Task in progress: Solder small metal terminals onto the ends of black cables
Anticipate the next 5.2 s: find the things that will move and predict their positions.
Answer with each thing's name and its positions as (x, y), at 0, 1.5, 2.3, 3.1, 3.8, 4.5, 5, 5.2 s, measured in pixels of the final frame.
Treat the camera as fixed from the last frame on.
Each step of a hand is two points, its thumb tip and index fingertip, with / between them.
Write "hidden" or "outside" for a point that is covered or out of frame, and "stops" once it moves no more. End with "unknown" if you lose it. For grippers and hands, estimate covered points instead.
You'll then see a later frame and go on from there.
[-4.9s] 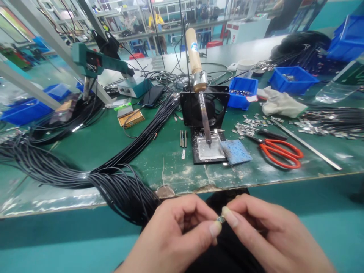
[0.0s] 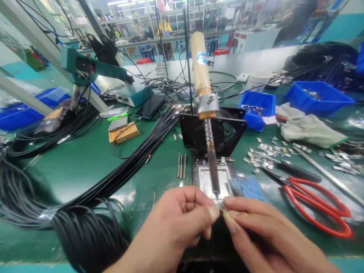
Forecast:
small metal terminal: (220, 205) (220, 201) (220, 202) (220, 202) (220, 201) (219, 203) (224, 211) (223, 213)
left hand: (221, 206)/(215, 219) (221, 204)/(212, 216) (221, 205)/(213, 217) (219, 208)/(213, 216) (221, 205)/(213, 217) (220, 207)/(213, 219) (224, 212)/(217, 228) (228, 216)/(220, 231)

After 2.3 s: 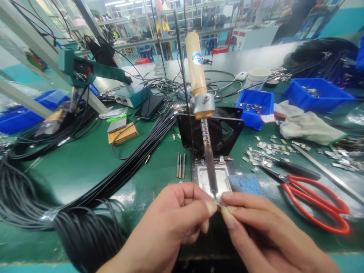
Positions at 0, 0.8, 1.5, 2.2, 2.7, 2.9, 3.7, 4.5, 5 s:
small metal terminal: (218, 201) (218, 201) (218, 201) (217, 202) (222, 210) (221, 212) (217, 203) (218, 201) (218, 200)
left hand: (219, 204)/(211, 216) (217, 207)/(211, 215) (219, 204)/(211, 216) (218, 206)/(211, 218) (222, 211)/(215, 227) (226, 215)/(218, 230) (220, 203)/(213, 222) (219, 203)/(212, 225) (218, 198)/(213, 218)
right hand: (231, 216)/(228, 221) (230, 216)/(229, 219) (232, 217)/(230, 220) (230, 218)/(228, 220) (234, 218)/(233, 222) (229, 213)/(232, 220) (221, 202)/(226, 213) (224, 203)/(227, 210) (224, 203)/(227, 210)

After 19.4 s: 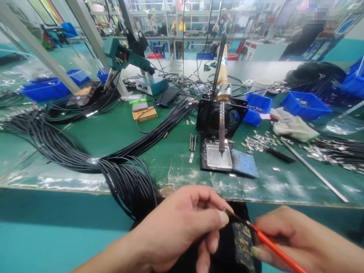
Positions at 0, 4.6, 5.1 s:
left hand: (231, 218)/(232, 218) (231, 215)/(229, 214) (232, 213)/(228, 200)

